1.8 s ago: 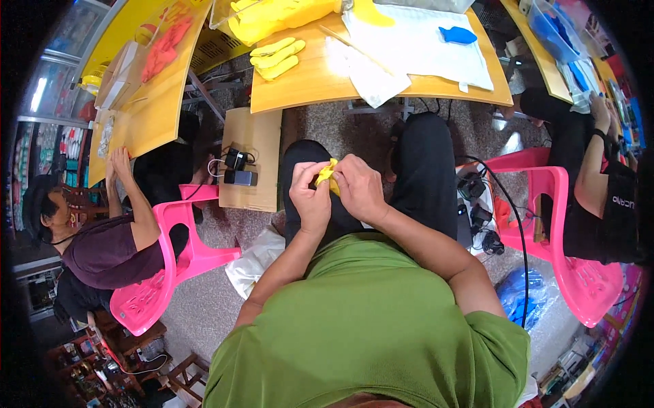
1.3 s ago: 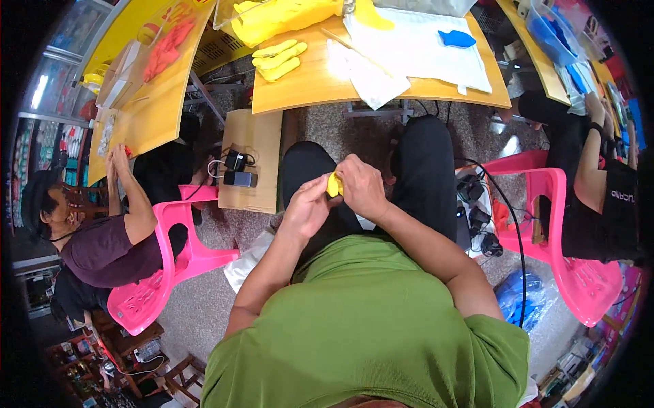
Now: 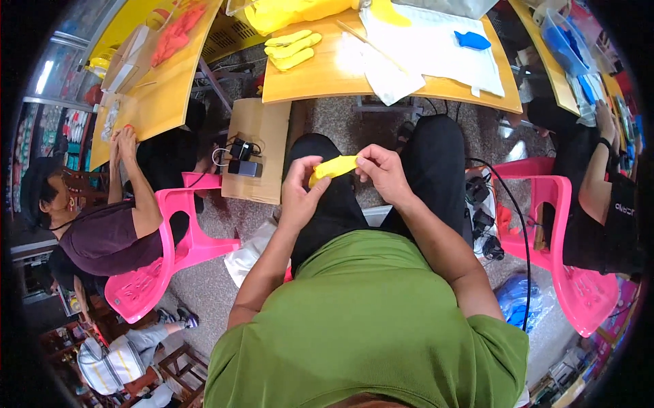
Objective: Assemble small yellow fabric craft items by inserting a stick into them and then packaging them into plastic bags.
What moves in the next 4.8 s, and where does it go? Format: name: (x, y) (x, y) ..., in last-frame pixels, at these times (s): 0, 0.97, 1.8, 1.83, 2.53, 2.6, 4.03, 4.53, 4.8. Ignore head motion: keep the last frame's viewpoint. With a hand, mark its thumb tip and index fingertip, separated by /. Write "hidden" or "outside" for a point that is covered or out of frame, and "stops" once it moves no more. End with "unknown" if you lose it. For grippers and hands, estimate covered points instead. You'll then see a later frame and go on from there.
yellow banana-shaped fabric piece: (333, 167) (344, 170) (327, 168) (326, 170) (331, 183) (330, 185) (336, 160) (336, 169) (319, 164)
left hand: (325, 173)/(321, 164) (330, 165)/(334, 166) (314, 163)/(319, 163) (312, 163)/(318, 164) (309, 166)/(315, 176) (309, 164)/(315, 175) (325, 161)/(327, 168) (327, 158)/(331, 157) (308, 146)/(311, 143)
right hand: (358, 159)/(357, 163) (361, 157)/(358, 156) (348, 175)/(346, 173) (348, 177)/(346, 174) (346, 180)/(346, 173) (346, 179)/(345, 169) (336, 185)/(332, 177) (337, 189)/(338, 190) (351, 142)/(352, 135)

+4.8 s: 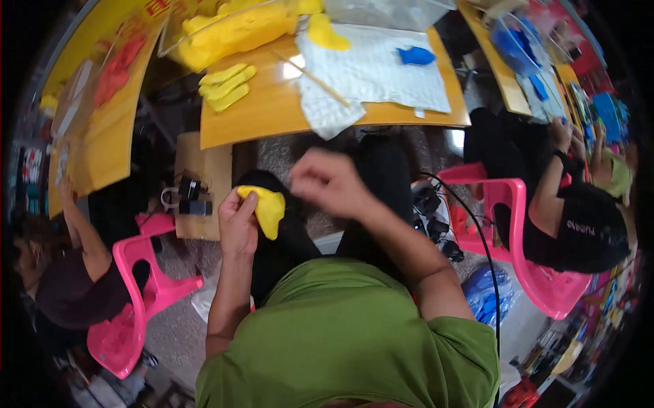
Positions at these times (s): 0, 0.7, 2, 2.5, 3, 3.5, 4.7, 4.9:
yellow banana-shaped fabric piece: (267, 208) (227, 197) (249, 214) (240, 213) (252, 214) (249, 224) (252, 226) (260, 227)
thin wooden stick: (311, 78) (277, 148) (298, 213) (290, 221) (287, 232) (298, 229) (290, 236) (295, 236)
left hand: (253, 191)/(256, 188) (212, 192)/(213, 184) (234, 204)/(241, 209) (224, 204)/(228, 205) (233, 203)/(236, 202) (237, 215)/(238, 200) (231, 215)/(239, 202) (241, 217)/(243, 205)
right hand: (295, 187)/(296, 179) (324, 152)/(330, 153) (317, 219)/(323, 220) (308, 226)/(313, 232) (300, 235)/(307, 247) (310, 234)/(313, 240) (299, 238)/(303, 254) (302, 236)/(305, 252)

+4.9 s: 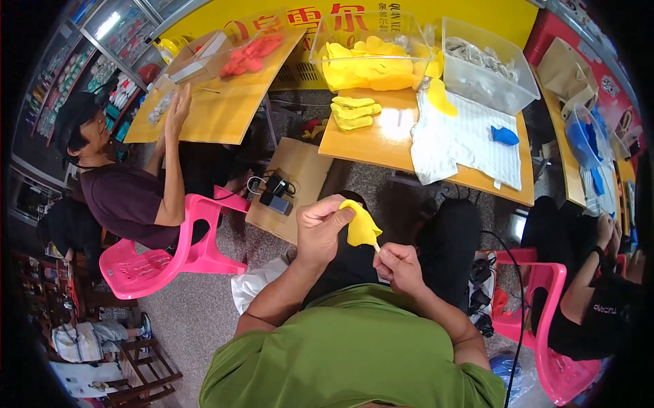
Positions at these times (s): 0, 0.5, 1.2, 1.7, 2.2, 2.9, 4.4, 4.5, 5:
yellow banana-shaped fabric piece: (361, 223) (355, 218) (354, 226) (348, 212) (367, 222) (363, 221) (361, 227) (362, 227) (366, 219)
thin wooden stick: (376, 247) (375, 243) (375, 248) (378, 240) (399, 234) (388, 237) (389, 242) (389, 241) (398, 238)
left hand: (350, 209)/(353, 202) (358, 206)/(356, 202) (346, 205)/(354, 207) (345, 200)/(352, 196) (359, 263)/(347, 210) (369, 209)/(365, 208) (363, 207)/(357, 208) (364, 207)/(358, 209) (369, 209)/(368, 212)
right hand: (380, 250)/(376, 265) (378, 249)/(374, 264) (379, 251)/(375, 264) (391, 251)/(393, 266) (406, 241)/(407, 246) (392, 246)/(387, 257) (387, 245)/(387, 252) (388, 244)/(389, 250) (394, 242)/(395, 246)

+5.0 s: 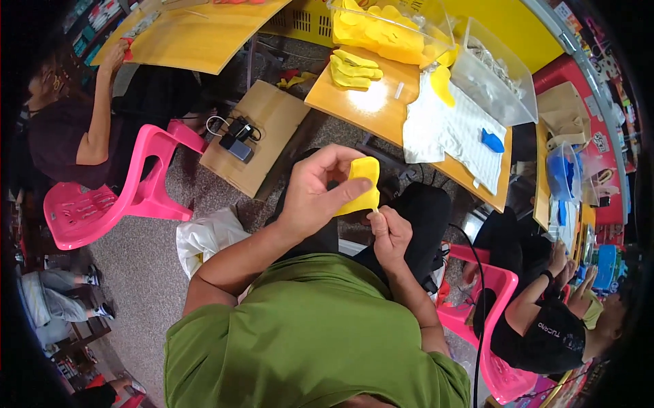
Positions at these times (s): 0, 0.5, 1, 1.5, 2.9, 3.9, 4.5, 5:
yellow banana-shaped fabric piece: (362, 186) (354, 184) (347, 188) (342, 179) (364, 111) (394, 97) stops
thin wooden stick: (375, 211) (363, 213) (365, 211) (354, 212) (404, 89) (405, 98) stops
small clear plastic packet of beige filling: hidden hidden hidden hidden hidden hidden (484, 72) (377, 159)
left hand: (371, 175)/(366, 178) (349, 166)/(343, 170) (343, 169)/(340, 172) (321, 155)/(334, 151) (363, 92)/(363, 97) (380, 109)/(374, 83) (396, 98)/(394, 83) (370, 160)/(375, 152)
right hand: (373, 214)/(372, 219) (364, 220)/(357, 230) (366, 217)/(362, 225) (358, 220)/(350, 234) (415, 106)/(418, 93) (471, 59)/(471, 57) (490, 75)/(491, 65) (386, 167)/(384, 159)

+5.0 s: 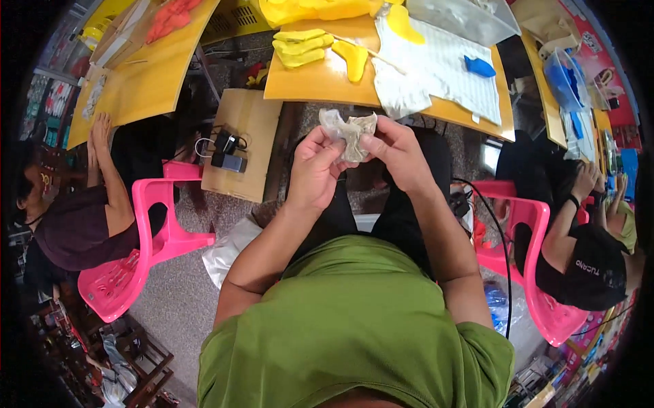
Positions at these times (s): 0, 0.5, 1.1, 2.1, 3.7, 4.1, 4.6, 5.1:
small clear plastic packet of beige filling: (349, 135) (371, 170) (362, 181) (366, 185) (376, 189) (374, 186) (362, 186) (367, 184)
left hand: (342, 138)/(344, 127) (346, 164)/(354, 163) (355, 183)/(368, 164) (355, 176)/(353, 169) (368, 193)/(372, 177) (362, 188)/(365, 170) (350, 177)/(355, 170) (338, 167)/(361, 161)
right hand: (361, 140)/(357, 132) (373, 169)/(376, 153) (379, 189)/(376, 170) (375, 188)/(375, 176) (385, 181)/(379, 172) (384, 187)/(383, 181) (375, 193)/(374, 187) (377, 183)/(376, 179)

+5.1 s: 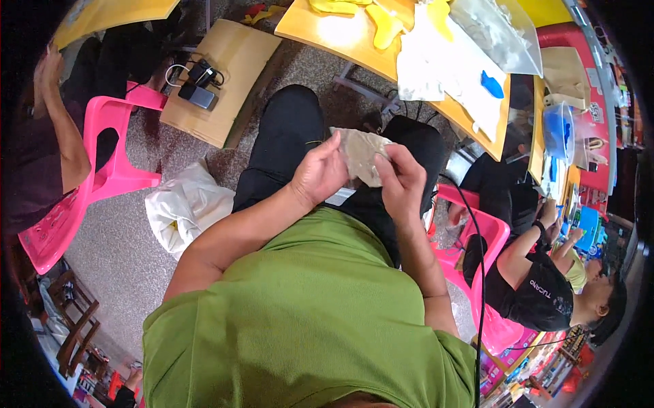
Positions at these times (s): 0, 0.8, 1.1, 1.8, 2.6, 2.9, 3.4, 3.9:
small clear plastic packet of beige filling: (363, 155) (350, 144) (344, 146) (345, 156) (353, 157) (364, 151) (349, 160) (346, 165)
left hand: (338, 128)/(363, 129) (338, 129)/(355, 120) (337, 129)/(355, 123) (338, 130)/(353, 126) (337, 131)/(352, 121) (340, 138)/(361, 134) (339, 146)/(358, 145) (345, 136)/(362, 140)
right hand: (372, 157)/(373, 152) (366, 158)/(372, 146) (364, 162)/(364, 161) (357, 160)/(363, 155) (349, 168)/(344, 171) (359, 165)/(350, 160) (353, 170)/(346, 166) (350, 161)/(342, 159)

